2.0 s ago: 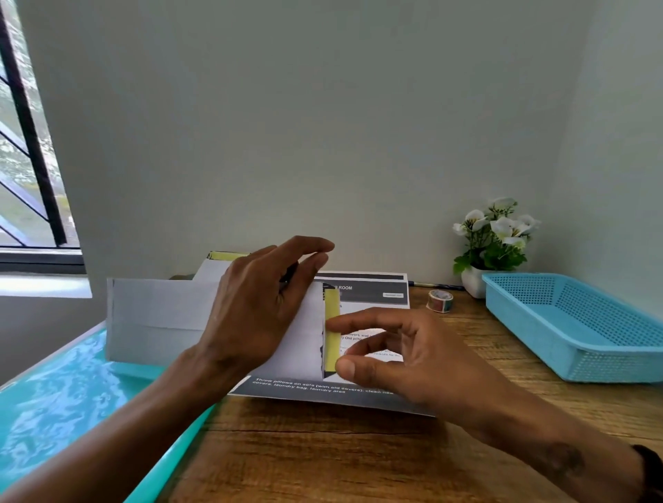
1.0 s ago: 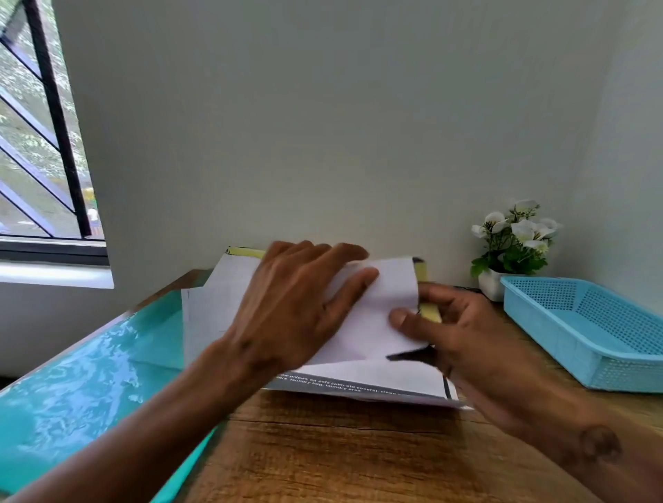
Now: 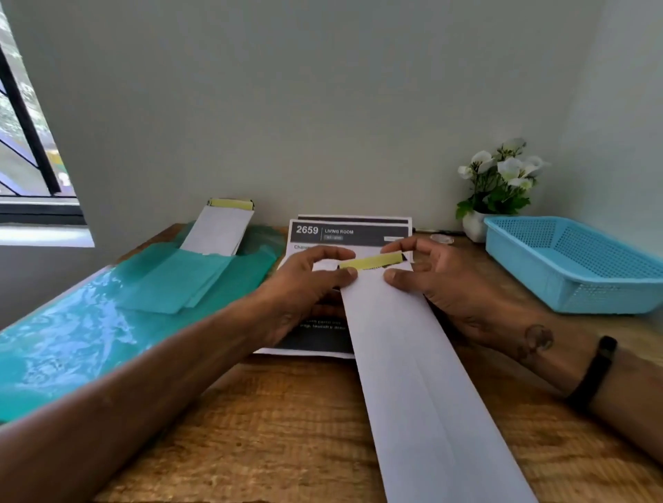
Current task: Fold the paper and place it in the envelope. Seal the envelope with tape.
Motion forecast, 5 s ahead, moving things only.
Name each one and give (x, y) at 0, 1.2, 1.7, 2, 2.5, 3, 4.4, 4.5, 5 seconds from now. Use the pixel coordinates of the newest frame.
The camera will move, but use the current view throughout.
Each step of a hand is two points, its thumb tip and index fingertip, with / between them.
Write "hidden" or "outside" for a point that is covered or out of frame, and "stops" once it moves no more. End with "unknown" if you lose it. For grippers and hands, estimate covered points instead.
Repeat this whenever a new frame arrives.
white envelope with yellow flap: (414, 373) (394, 340) (361, 332) (358, 302) (366, 279) stops
small patterned tape roll: (441, 240) (441, 240) (441, 240) (441, 240) (437, 242) (394, 242) (353, 259) (351, 259) (294, 260)
left hand: (356, 271)/(358, 258) (335, 223)/(354, 244) (326, 267)/(322, 261) (325, 267)/(326, 246) (334, 249)/(331, 253) (364, 268)/(356, 230) (370, 272)/(363, 256) (367, 272)/(358, 257) (307, 272)/(302, 249)
right hand: (387, 273)/(385, 253) (331, 198)/(337, 230) (359, 321)/(346, 291) (345, 274)/(333, 264) (433, 251)/(436, 233) (395, 258)/(394, 246) (381, 258)/(378, 251) (380, 260)/(377, 254) (393, 256)/(398, 251)

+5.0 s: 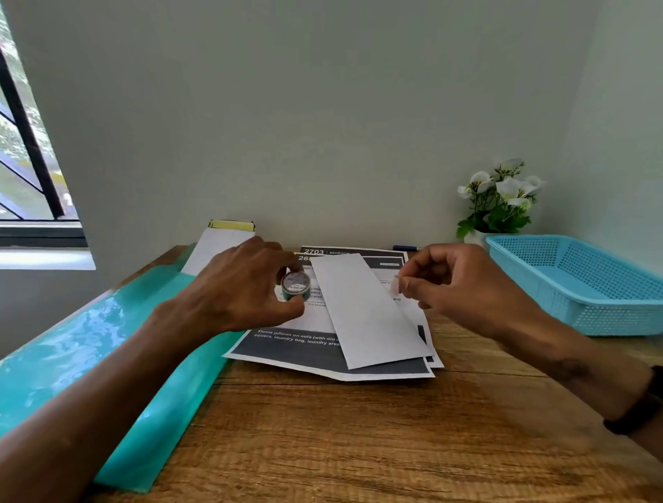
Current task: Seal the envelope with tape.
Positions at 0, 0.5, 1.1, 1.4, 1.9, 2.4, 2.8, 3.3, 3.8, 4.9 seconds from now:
small patterned tape roll: (295, 285) (299, 301) stops
small pink and green tape piece: (395, 286) (418, 326) (411, 346) (410, 349) (412, 350) (411, 350) (411, 350) (414, 353) (411, 347) (409, 356)
left hand: (309, 297)/(304, 273) (393, 316)/(399, 298) (400, 351)/(418, 329) (398, 353)/(414, 336) (399, 354)/(415, 340) (399, 355)/(413, 349) (402, 356)/(412, 347) (403, 354)/(416, 347) (401, 354)/(412, 332) (403, 370)/(410, 357)
right hand: (396, 280)/(400, 275) (422, 337)/(414, 319) (415, 348)/(412, 315) (415, 347)/(411, 317) (415, 348)/(412, 321) (415, 349)/(413, 325) (418, 347)/(414, 324) (422, 352)/(416, 329) (417, 347)/(410, 324) (414, 349)/(424, 332)

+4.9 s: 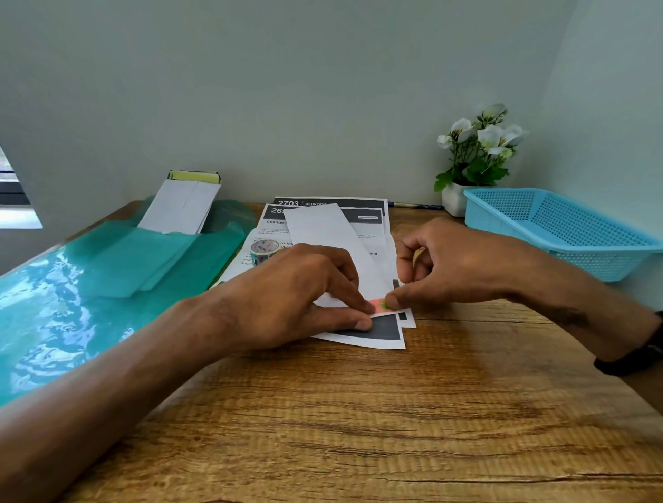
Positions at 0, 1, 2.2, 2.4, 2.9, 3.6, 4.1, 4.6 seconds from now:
white envelope with yellow flap: (337, 251) (337, 251) (344, 250) (348, 248) (351, 196) (370, 182) (441, 215) outside
left hand: (373, 318)/(381, 306) (375, 315)/(375, 297) (342, 223)/(299, 186) (340, 229)/(302, 200) (310, 223)/(300, 185) (291, 191)/(307, 174) (354, 127)/(370, 129) outside
right hand: (386, 299)/(397, 282) (379, 288)/(393, 285) (392, 312)/(396, 294) (393, 313)/(398, 294) (427, 181)/(439, 162) (480, 58)/(475, 54) (594, 175)/(567, 168) outside

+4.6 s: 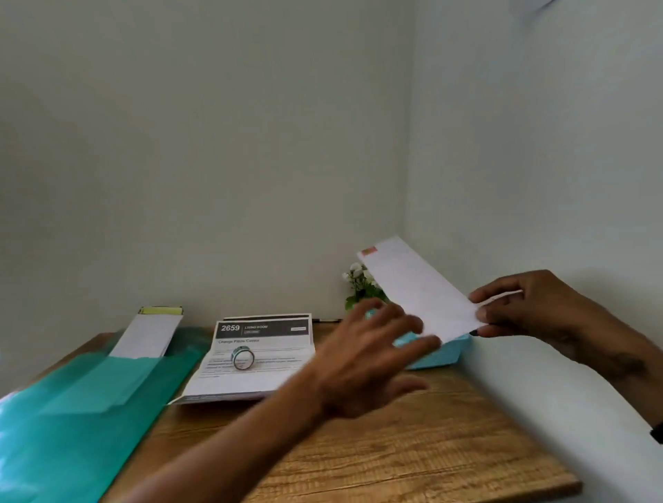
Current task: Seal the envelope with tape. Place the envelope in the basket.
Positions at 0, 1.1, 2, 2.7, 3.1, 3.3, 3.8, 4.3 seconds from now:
white envelope with yellow flap: (420, 290) (450, 340) (401, 334) stops
small patterned tape roll: (242, 359) (242, 359) (242, 359) (247, 350) (344, 352) stops
left hand: (428, 380)/(436, 339) (432, 359)/(444, 339) (367, 331)/(362, 328) (220, 351)/(228, 342) (212, 335)/(206, 337) (159, 328)/(147, 324) (148, 351)/(117, 335) (151, 351)/(122, 333)
right hand: (486, 323)/(479, 309) (466, 352)/(462, 339) (389, 350)/(381, 325) (251, 347)/(248, 337) (349, 342)/(337, 349) (276, 331)/(274, 328) (170, 331)/(178, 325) (168, 331)/(176, 322)

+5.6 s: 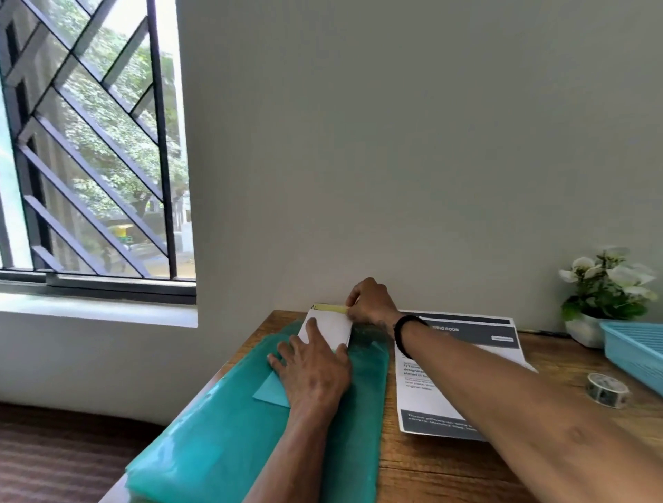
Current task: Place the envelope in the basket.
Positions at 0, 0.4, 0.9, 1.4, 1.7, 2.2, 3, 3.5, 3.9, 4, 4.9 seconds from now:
white envelope with yellow flap: (327, 330) (326, 324) (343, 307) (408, 230) (602, 326) outside outside stops
printed paper sheet numbered 2659: (456, 373) (456, 373) (456, 373) (456, 373) (456, 373) (456, 373) (456, 373) (459, 377) (462, 384) (465, 385) (453, 371)
left hand: (343, 341)/(310, 315) (342, 339)/(308, 316) (344, 339)/(307, 315) (341, 338)/(314, 319) (400, 333)/(387, 326) (418, 357)/(406, 354) (409, 336)/(392, 337) (405, 335)/(394, 332) (405, 332)/(397, 333) (404, 327)/(397, 329) (398, 334)/(394, 321)
right hand: (353, 312)/(349, 309) (357, 299)/(351, 301) (358, 271)/(365, 264) (438, 211)/(434, 203) (540, 300)/(518, 288) outside/(627, 349) (546, 385)/(525, 356) (499, 352)/(501, 325) (518, 347)/(523, 309) (522, 341)/(531, 304) (517, 337)/(516, 316)

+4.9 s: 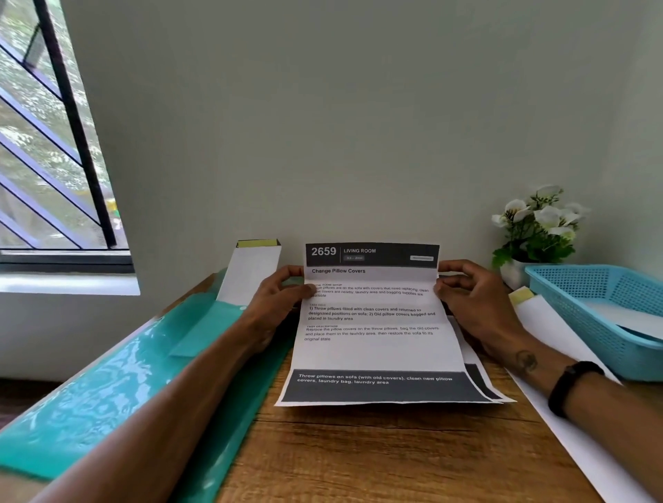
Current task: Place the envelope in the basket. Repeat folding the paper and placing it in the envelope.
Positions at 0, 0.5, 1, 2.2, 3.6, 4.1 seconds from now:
printed paper sheet numbered 2659: (377, 323) (374, 330) (373, 329) (361, 326) (377, 266) (354, 280)
left hand: (315, 289)/(314, 276) (311, 296)/(320, 288) (310, 272)/(319, 273) (314, 294)/(319, 289) (292, 235)/(316, 248) (363, 274)/(368, 277)
right hand: (436, 285)/(437, 264) (448, 253)/(420, 264) (416, 293)/(420, 272) (430, 283)/(417, 280) (432, 280)/(429, 266) (396, 286)/(394, 272)

